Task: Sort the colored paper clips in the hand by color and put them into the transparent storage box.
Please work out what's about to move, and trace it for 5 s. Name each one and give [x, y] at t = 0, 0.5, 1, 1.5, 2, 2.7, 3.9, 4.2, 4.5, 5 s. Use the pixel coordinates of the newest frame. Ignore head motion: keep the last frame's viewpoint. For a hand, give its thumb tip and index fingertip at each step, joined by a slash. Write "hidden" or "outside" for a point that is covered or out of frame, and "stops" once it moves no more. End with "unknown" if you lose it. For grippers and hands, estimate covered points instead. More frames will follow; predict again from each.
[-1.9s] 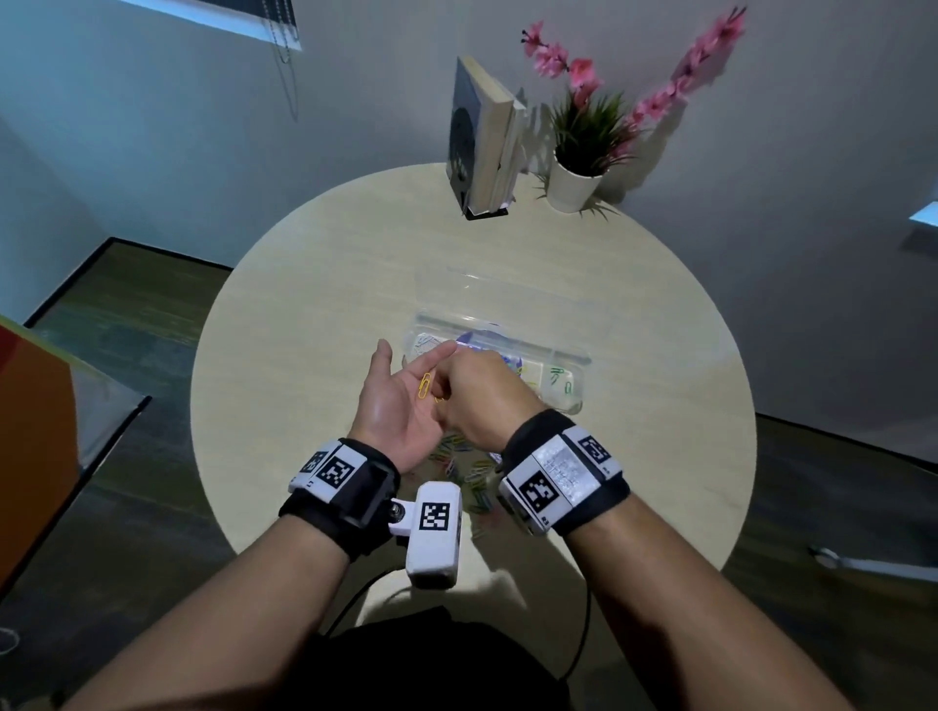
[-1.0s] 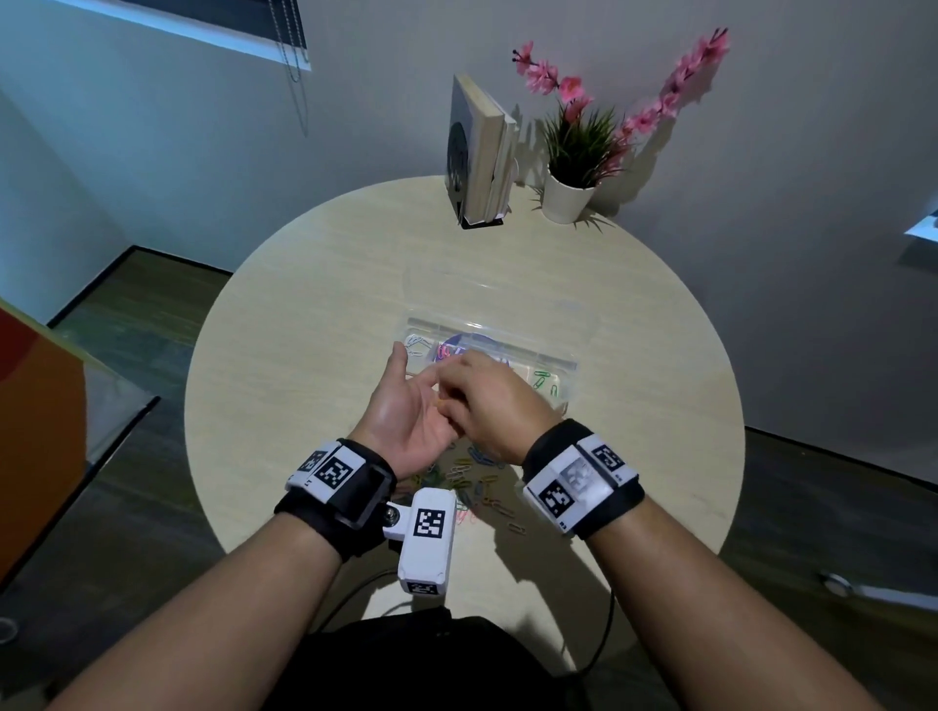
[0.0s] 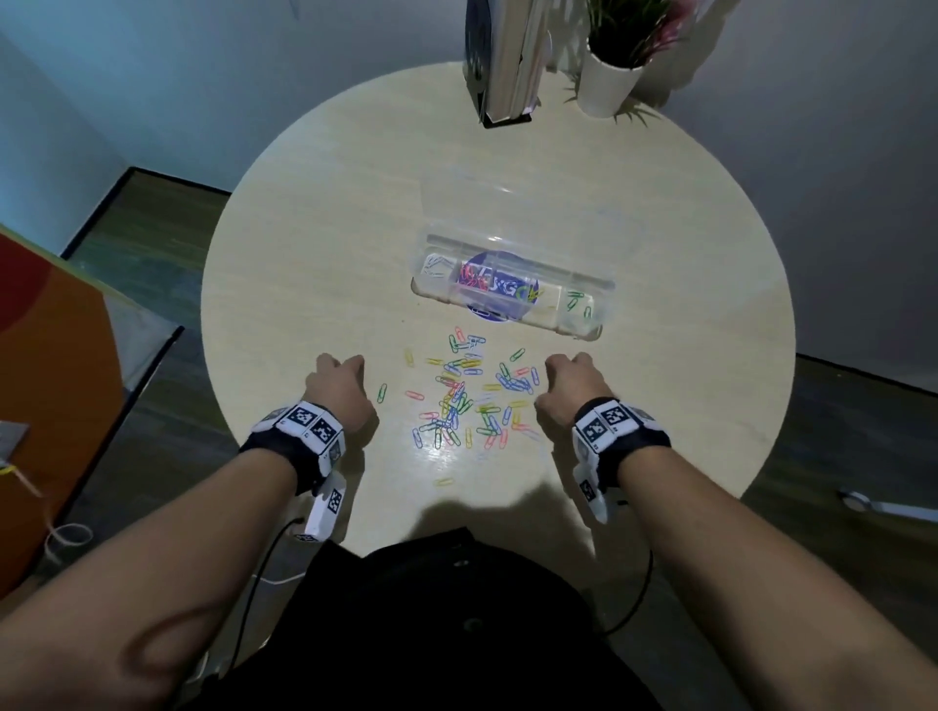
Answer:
bunch of colored paper clips: [469, 397] [469, 397] [449, 409] [448, 387] [449, 375] [445, 368] [425, 349] [425, 360] [432, 355] [425, 375]
left hand: [360, 408]/[360, 382] [415, 483]/[416, 395] [426, 437]/[416, 371] [432, 413]/[423, 354] [438, 408]/[419, 338] [443, 388]/[458, 355] [453, 354]/[450, 349] [455, 362]/[452, 355] [448, 339]/[459, 340] [444, 331]/[458, 333]
right hand: [544, 399]/[550, 375] [538, 464]/[539, 432] [503, 458]/[507, 439] [482, 411]/[487, 389] [487, 401]/[510, 346] [453, 393]/[446, 371] [460, 357]/[441, 355] [459, 365]/[434, 360] [496, 331]/[479, 328] [457, 351]/[462, 346]

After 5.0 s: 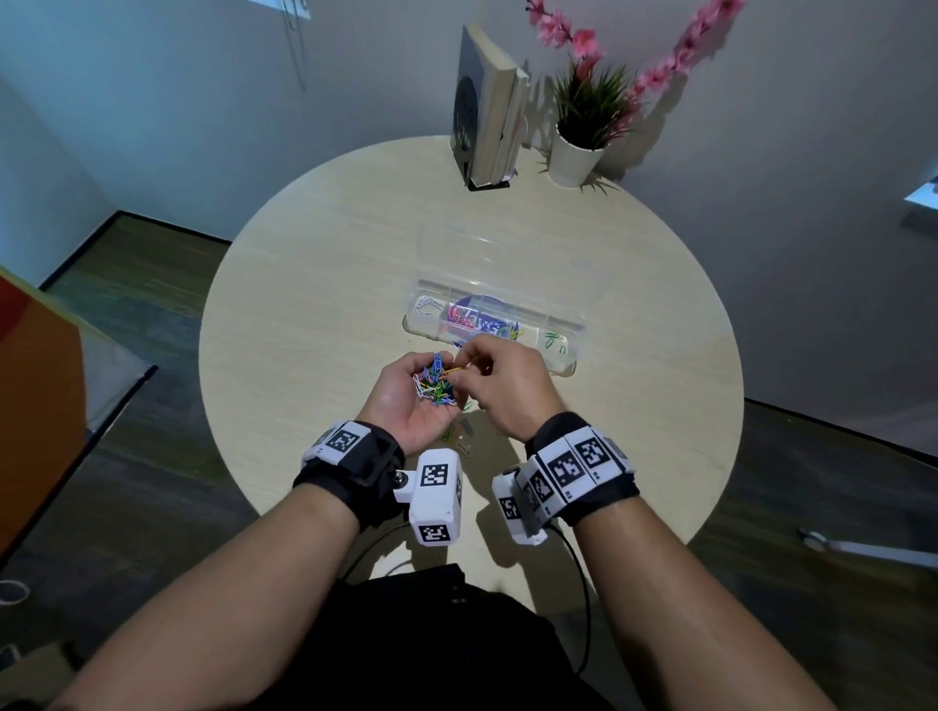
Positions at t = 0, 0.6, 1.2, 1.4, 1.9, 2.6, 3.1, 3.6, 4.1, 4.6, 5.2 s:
bunch of colored paper clips: [434, 384] [400, 360] [436, 332] [437, 340] [435, 346] [433, 350] [438, 349] [433, 349] [438, 353] [436, 346] [439, 362]
left hand: [439, 358]/[453, 359] [407, 334]/[414, 336] [428, 300]/[469, 297] [431, 302]/[476, 303] [429, 301]/[469, 314] [438, 314]/[468, 320] [439, 307]/[482, 325] [437, 306]/[482, 326] [437, 307]/[482, 329] [420, 287]/[467, 322] [404, 284]/[482, 328]
right hand: [453, 374]/[457, 369] [515, 324]/[514, 327] [485, 281]/[485, 279] [451, 310]/[445, 298] [451, 321]/[439, 316] [452, 327]/[441, 321] [459, 314]/[454, 313] [454, 332]/[456, 335] [473, 311]/[478, 314] [453, 291]/[452, 286] [427, 326]/[440, 332]

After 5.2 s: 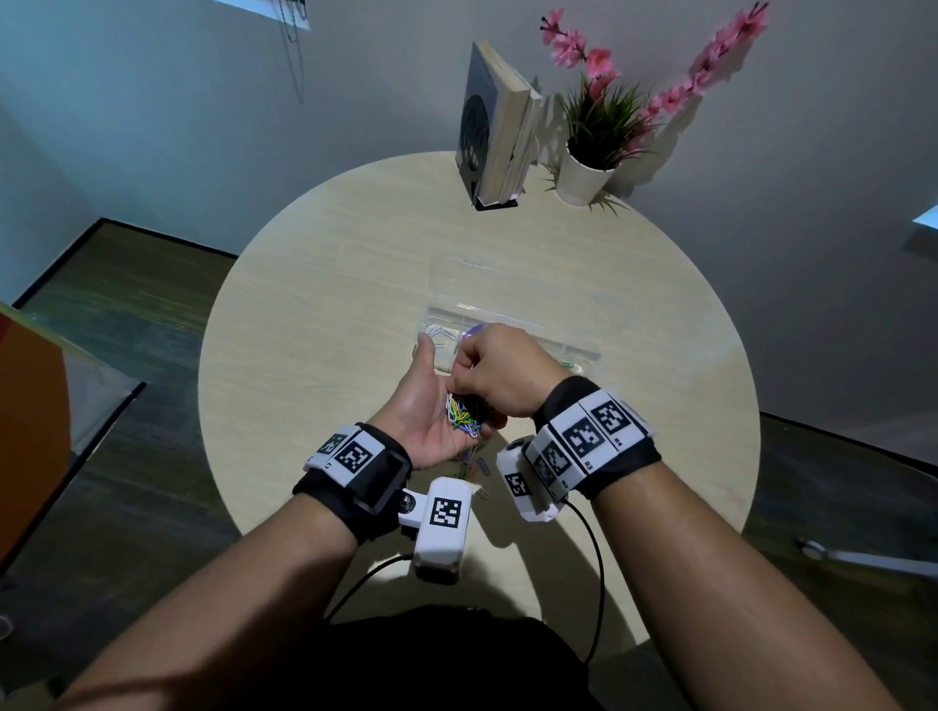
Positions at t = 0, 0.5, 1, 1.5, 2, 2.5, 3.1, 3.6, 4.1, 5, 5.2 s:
bunch of colored paper clips: [463, 415] [469, 411] [467, 407] [455, 398] [432, 386] [450, 381] [454, 382] [454, 387] [452, 386] [449, 380] [441, 379]
left hand: [425, 332]/[508, 378] [445, 336]/[507, 384] [462, 337]/[508, 378] [475, 360]/[489, 376] [425, 344]/[465, 356] [442, 342]/[484, 345] [448, 346]/[492, 344] [453, 345]/[493, 344] [455, 346]/[495, 347] [446, 345]/[486, 345] [436, 345]/[479, 343]
right hand: [451, 379]/[466, 386] [464, 367]/[484, 382] [469, 361]/[474, 372] [529, 344]/[537, 348] [530, 329]/[530, 328] [475, 377]/[467, 372] [506, 364]/[508, 373] [469, 369]/[485, 374] [480, 351]/[491, 354] [515, 341]/[522, 342] [540, 334]/[540, 324]

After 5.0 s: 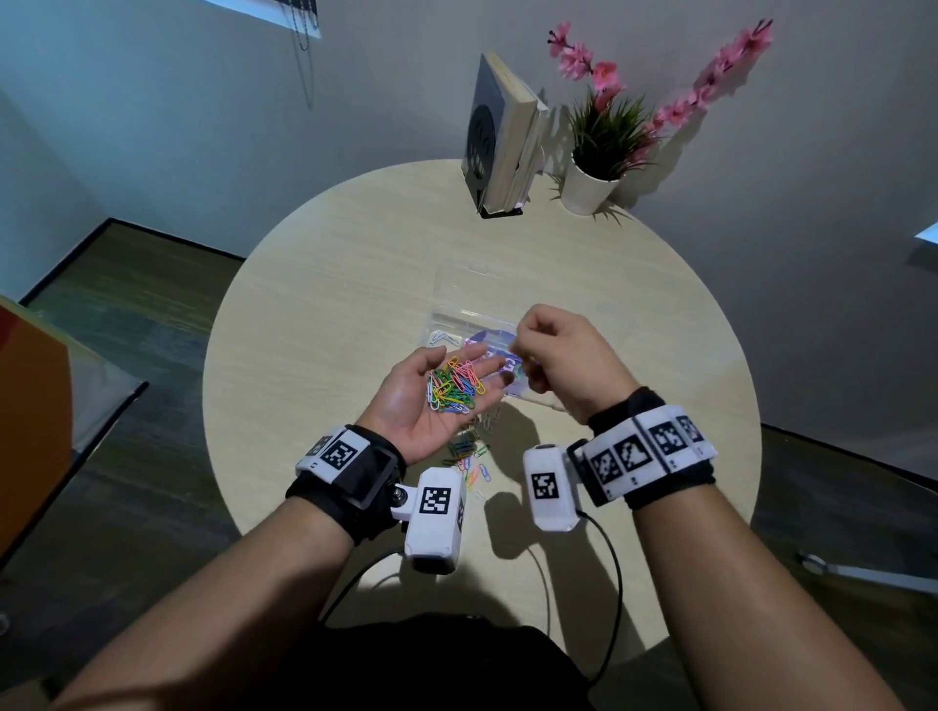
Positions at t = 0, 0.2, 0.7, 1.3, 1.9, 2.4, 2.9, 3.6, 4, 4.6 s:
bunch of colored paper clips: [453, 386] [445, 385] [421, 390] [458, 405] [457, 399] [451, 402] [458, 404] [462, 408] [460, 408] [414, 391]
left hand: [450, 351]/[490, 352] [441, 351]/[483, 350] [412, 357]/[449, 353] [461, 369]/[501, 361] [458, 362]/[495, 360] [456, 365]/[492, 368] [467, 371]/[497, 371] [477, 374]/[495, 372] [479, 375]/[501, 373] [418, 358]/[452, 360]
right hand: [519, 348]/[526, 350] [543, 341]/[544, 332] [533, 334]/[511, 336] [473, 379]/[475, 376] [493, 363]/[488, 360] [462, 378]/[470, 381] [477, 380]/[480, 382] [483, 383]/[491, 380] [492, 363]/[500, 369] [490, 335]/[485, 335]

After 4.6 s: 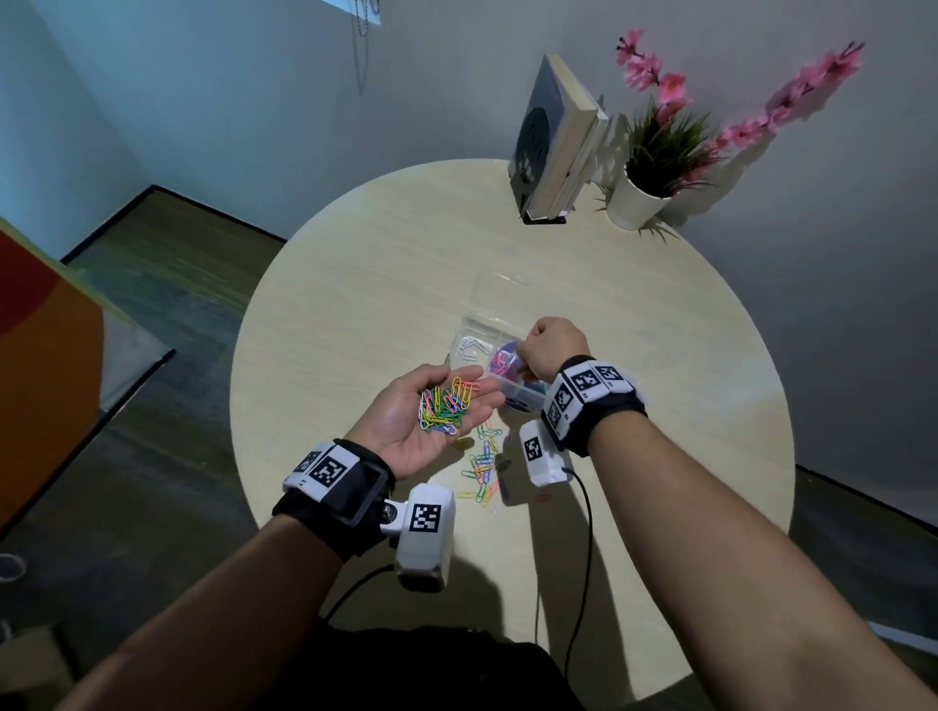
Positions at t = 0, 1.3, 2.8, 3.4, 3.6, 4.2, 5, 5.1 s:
bunch of colored paper clips: [446, 405] [474, 412] [464, 403] [445, 394] [456, 395] [472, 416] [454, 386] [457, 388]
left hand: [452, 371]/[488, 378] [455, 349]/[522, 382] [443, 341]/[512, 371] [419, 338]/[483, 362] [437, 343]/[498, 363] [477, 369]/[522, 381] [450, 341]/[494, 352] [451, 343]/[496, 352]
right hand: [525, 351]/[520, 350] [517, 370]/[503, 368] [478, 355]/[487, 354] [523, 340]/[517, 335] [484, 376]/[488, 373] [512, 391]/[522, 403] [522, 342]/[523, 344] [513, 355]/[512, 355]

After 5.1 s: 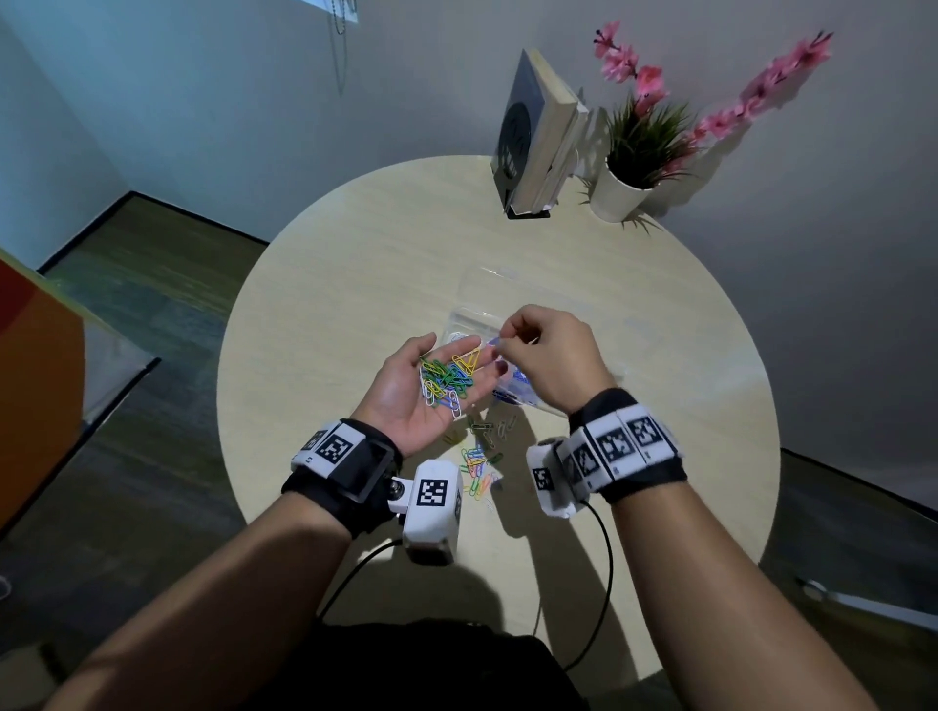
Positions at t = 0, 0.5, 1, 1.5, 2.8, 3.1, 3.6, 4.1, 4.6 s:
bunch of colored paper clips: [447, 381] [454, 399] [455, 398] [464, 399] [470, 404] [463, 415] [476, 408] [471, 417] [467, 419]
left hand: [440, 337]/[485, 344] [451, 353]/[505, 363] [452, 355]/[498, 370] [458, 357]/[503, 365] [456, 340]/[522, 365] [436, 338]/[514, 366] [443, 336]/[528, 374] [447, 336]/[533, 380] [442, 340]/[524, 383]
right hand: [502, 346]/[501, 346] [479, 406]/[455, 387] [481, 407]/[470, 398] [492, 410]/[469, 398] [484, 344]/[514, 366] [458, 374]/[464, 380] [516, 325]/[522, 335] [484, 381]/[481, 387] [485, 389]/[478, 378]

